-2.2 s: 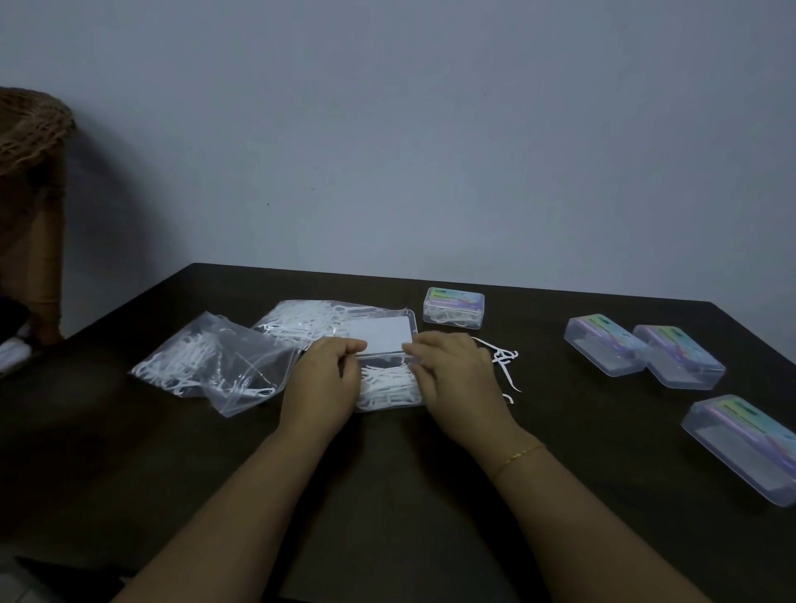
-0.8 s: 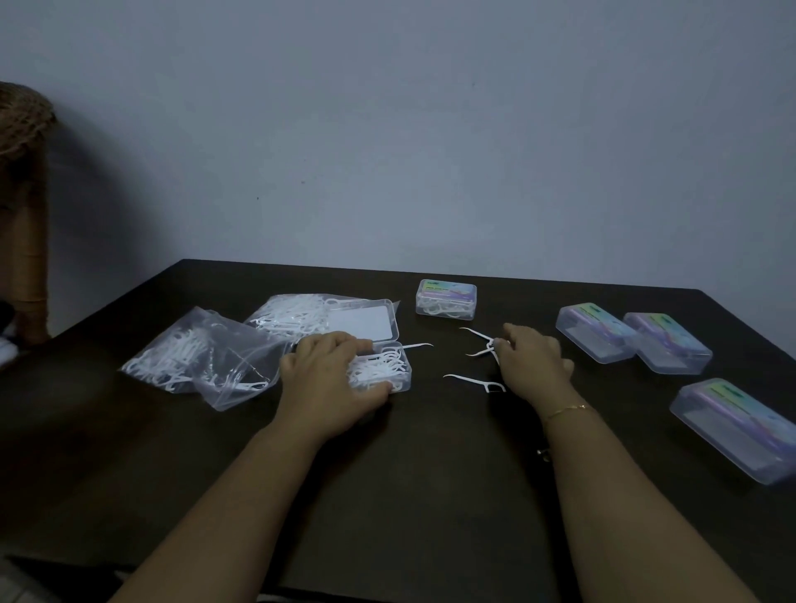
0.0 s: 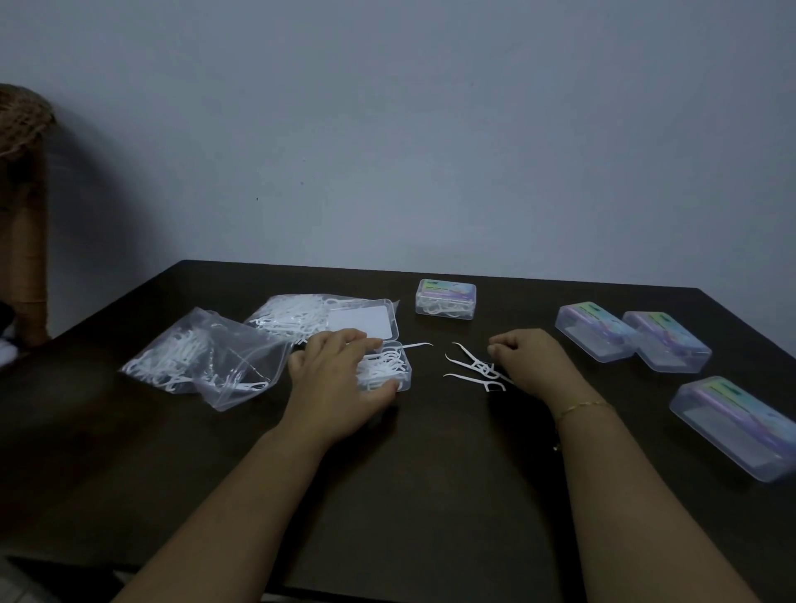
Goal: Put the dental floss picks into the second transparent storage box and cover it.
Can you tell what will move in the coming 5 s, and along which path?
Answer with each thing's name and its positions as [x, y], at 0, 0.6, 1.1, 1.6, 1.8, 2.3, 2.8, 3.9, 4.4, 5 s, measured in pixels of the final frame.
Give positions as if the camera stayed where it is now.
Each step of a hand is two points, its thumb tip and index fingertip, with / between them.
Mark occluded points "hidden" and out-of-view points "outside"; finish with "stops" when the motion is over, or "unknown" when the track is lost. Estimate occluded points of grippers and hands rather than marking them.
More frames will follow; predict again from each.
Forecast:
clear hinged storage box: [376, 354] [376, 354] [378, 354] [399, 364] [407, 368] [405, 363] [399, 359] [384, 352] [385, 352] [398, 354]
small bunch of white floss picks: [476, 363] [468, 369] [461, 367] [447, 337] [415, 344] hidden hidden hidden hidden hidden
white floss pick: [475, 380] [467, 377] [464, 375] [472, 392] [472, 392] [472, 392] [462, 385] [434, 357] [434, 358] [447, 336]
left hand: [398, 371]/[383, 329] [397, 374]/[383, 333] [398, 376]/[377, 332] [413, 403]/[396, 330] [419, 409]/[385, 314] [417, 405]/[392, 340] [412, 398]/[380, 327] [399, 388]/[355, 306] [400, 389]/[357, 306] [408, 396]/[370, 304]
right hand: [489, 346]/[484, 342] [466, 388]/[479, 384] [468, 381]/[478, 377] [457, 337]/[446, 342] [423, 343]/[416, 338] [441, 341]/[434, 330] [474, 382]/[471, 388] [444, 364]/[453, 368] [445, 357]/[444, 366] [449, 354]/[457, 361]

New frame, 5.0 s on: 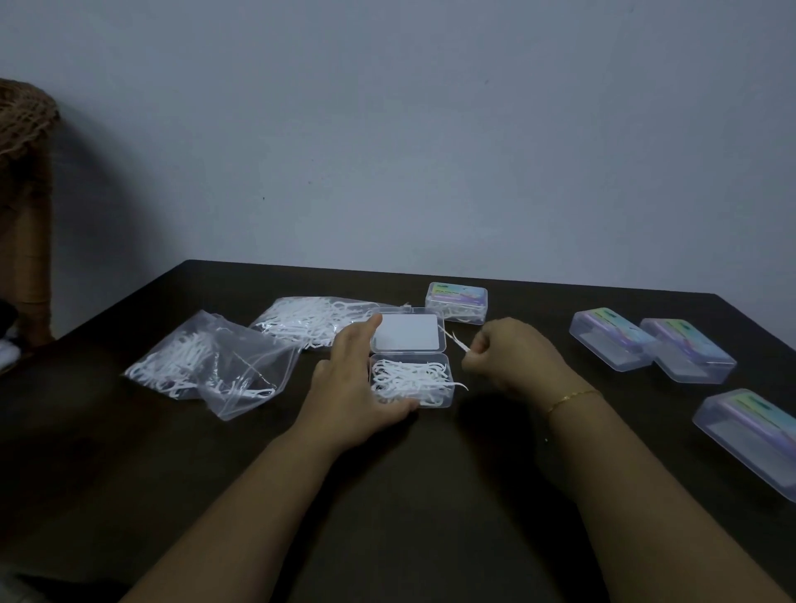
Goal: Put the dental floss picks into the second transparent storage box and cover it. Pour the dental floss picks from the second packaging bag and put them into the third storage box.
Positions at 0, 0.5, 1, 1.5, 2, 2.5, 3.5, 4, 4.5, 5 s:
clear hinged storage box: [409, 362] [422, 367] [422, 367] [422, 366] [422, 366] [425, 366] [512, 348] stops
left hand: [420, 405]/[381, 309] [428, 410]/[389, 323] [427, 407]/[419, 340] [429, 406]/[416, 344] [427, 397]/[386, 315] [432, 399]/[380, 309] [419, 384]/[402, 352] [414, 387]/[406, 349] [320, 409]/[330, 368] [233, 425]/[230, 358]
right hand: [462, 361]/[470, 369] [444, 348]/[449, 357] [462, 388]/[479, 400] [440, 374]/[448, 387] [459, 345]/[471, 367] [450, 336]/[468, 305] [548, 333]/[549, 323] [554, 335]/[571, 326] [383, 373]/[379, 362] [248, 391]/[248, 404]

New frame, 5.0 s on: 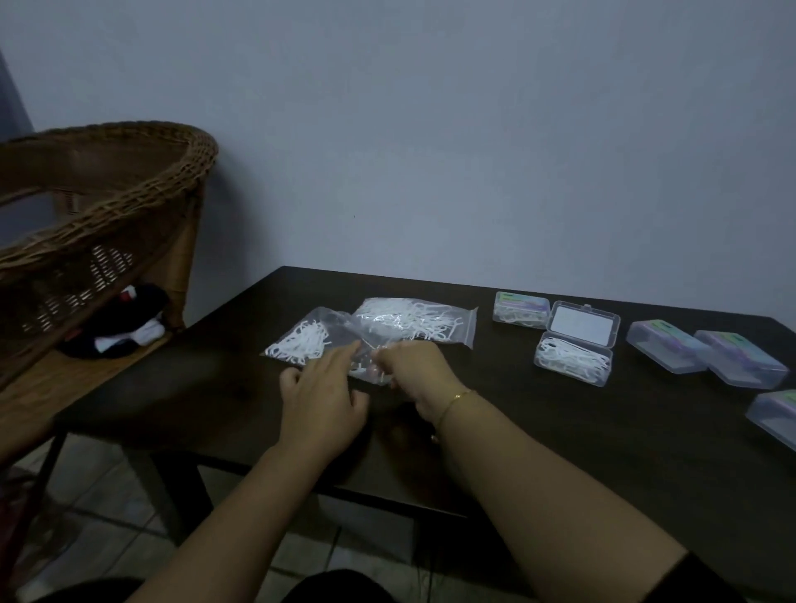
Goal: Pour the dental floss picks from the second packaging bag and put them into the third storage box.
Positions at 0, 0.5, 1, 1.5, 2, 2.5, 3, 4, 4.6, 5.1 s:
clear plastic zip bag: [327, 344] [445, 371] [469, 350] [467, 339] [473, 322] [470, 318] [461, 315] [473, 286] [476, 292] [480, 294]
heap of white floss picks: [301, 342] [409, 390] [435, 357] [453, 350] [467, 335] [489, 359] [506, 393] [507, 383] [519, 382] [512, 392]
left hand: [358, 382]/[357, 332] [432, 425]/[409, 316] [426, 370]/[464, 268] [410, 346]/[470, 248] [419, 310]/[475, 214] [429, 296]/[469, 196] [428, 287]/[480, 195] [432, 267]/[483, 164] [438, 268]/[487, 170] [436, 273]/[481, 173]
right hand: [373, 356]/[377, 363] [510, 342]/[497, 355] [551, 373]/[542, 375] [543, 387]/[523, 372] [526, 370]/[518, 356] [523, 376]/[516, 359] [518, 390]/[514, 367] [503, 371]/[515, 341] [503, 370]/[503, 349] [515, 358]/[509, 351]

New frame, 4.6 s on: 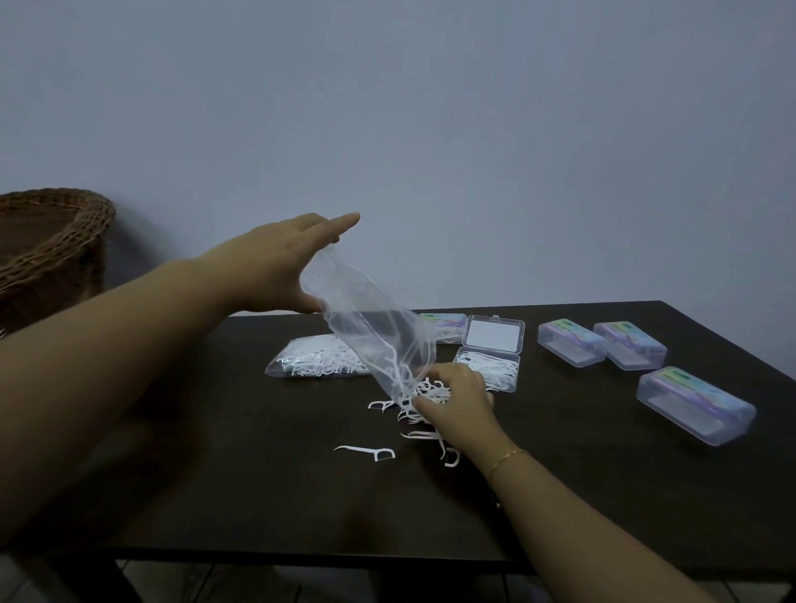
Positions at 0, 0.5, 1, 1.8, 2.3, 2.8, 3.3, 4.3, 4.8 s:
clear plastic zip bag: [369, 323] [373, 324] [372, 327] [296, 404] [252, 402] [264, 419] [254, 414] [245, 412] [245, 412]
left hand: [328, 305]/[356, 209] [327, 310]/[352, 213] [320, 321]/[343, 223] [241, 423]/[252, 334] [231, 359]/[239, 330] [258, 410]/[241, 377] [252, 417]/[200, 381] [391, 448]/[385, 413] [405, 375]/[401, 387]
right hand: [413, 393]/[411, 373] [424, 379]/[420, 373] [415, 383]/[413, 372] [401, 379]/[393, 358] [292, 366]/[280, 336] [252, 422]/[288, 393] [252, 429]/[301, 381] [417, 402]/[437, 370] [449, 399]/[443, 398]

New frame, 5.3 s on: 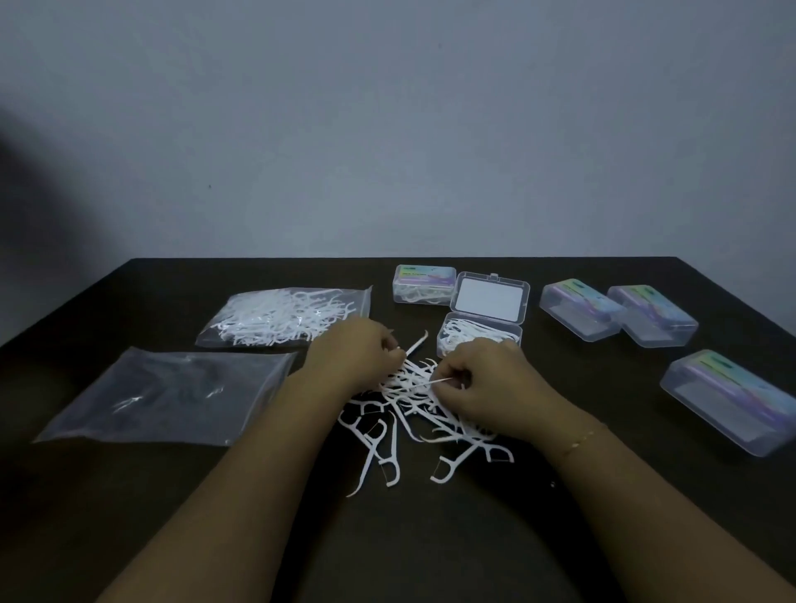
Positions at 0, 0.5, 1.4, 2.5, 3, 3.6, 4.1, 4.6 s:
clear hinged storage box: [485, 318] [485, 318] [485, 318] [482, 323] [451, 323] stops
white floss pick: [435, 382] [422, 371] [448, 350] hidden hidden hidden hidden hidden
pair of white floss picks: hidden hidden hidden [402, 359] [393, 356] [382, 333] [383, 313] [396, 304]
white floss pick: hidden hidden hidden hidden hidden [451, 398] [450, 399] [460, 332]
left hand: [402, 346]/[400, 350] [404, 350]/[401, 340] [405, 360]/[409, 365] [392, 372]/[398, 365] [386, 375]/[387, 379] [381, 349]/[377, 357] [386, 329]/[373, 340] [391, 321]/[385, 318]
right hand: [431, 376]/[425, 382] [428, 368]/[423, 374] [466, 329]/[462, 321] [493, 329]/[503, 314] [458, 342]/[460, 335] [443, 389]/[452, 399] [445, 397]/[450, 401] [466, 344]/[463, 336]

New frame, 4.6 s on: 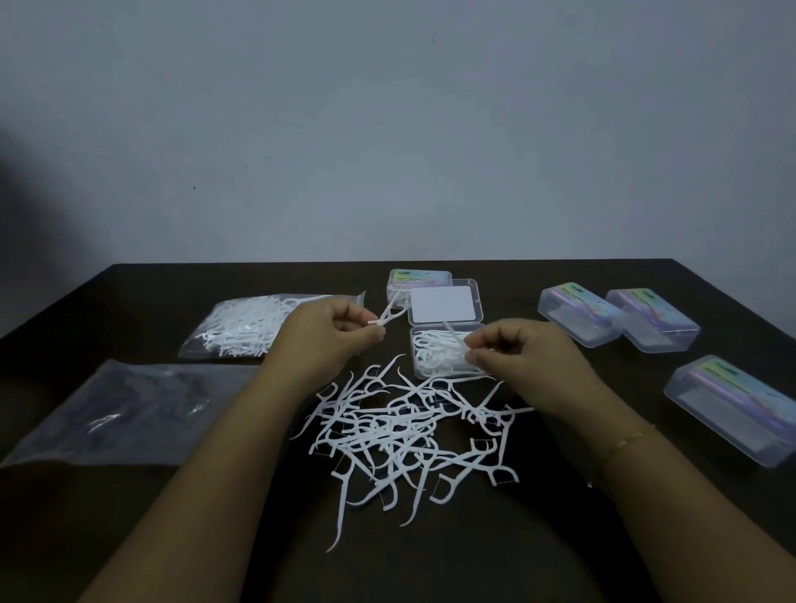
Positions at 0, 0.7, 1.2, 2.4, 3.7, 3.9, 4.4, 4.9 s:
pair of white floss picks: [391, 311] [443, 323] hidden hidden hidden hidden hidden hidden
few white floss picks: hidden hidden hidden [491, 408] [464, 386] [459, 351] [452, 339] hidden
left hand: [385, 329]/[379, 326] [435, 325]/[432, 309] [442, 353]/[409, 306] [392, 352]/[387, 344] [387, 366]/[387, 383] [393, 356]/[392, 372] [421, 340]/[425, 311] [415, 346]/[409, 346]
right hand: [464, 352]/[461, 345] [488, 321]/[481, 310] [472, 332]/[471, 325] [498, 354]/[495, 369] [484, 403]/[480, 398] [482, 367]/[483, 366] [472, 335]/[467, 329] [482, 328]/[479, 317]

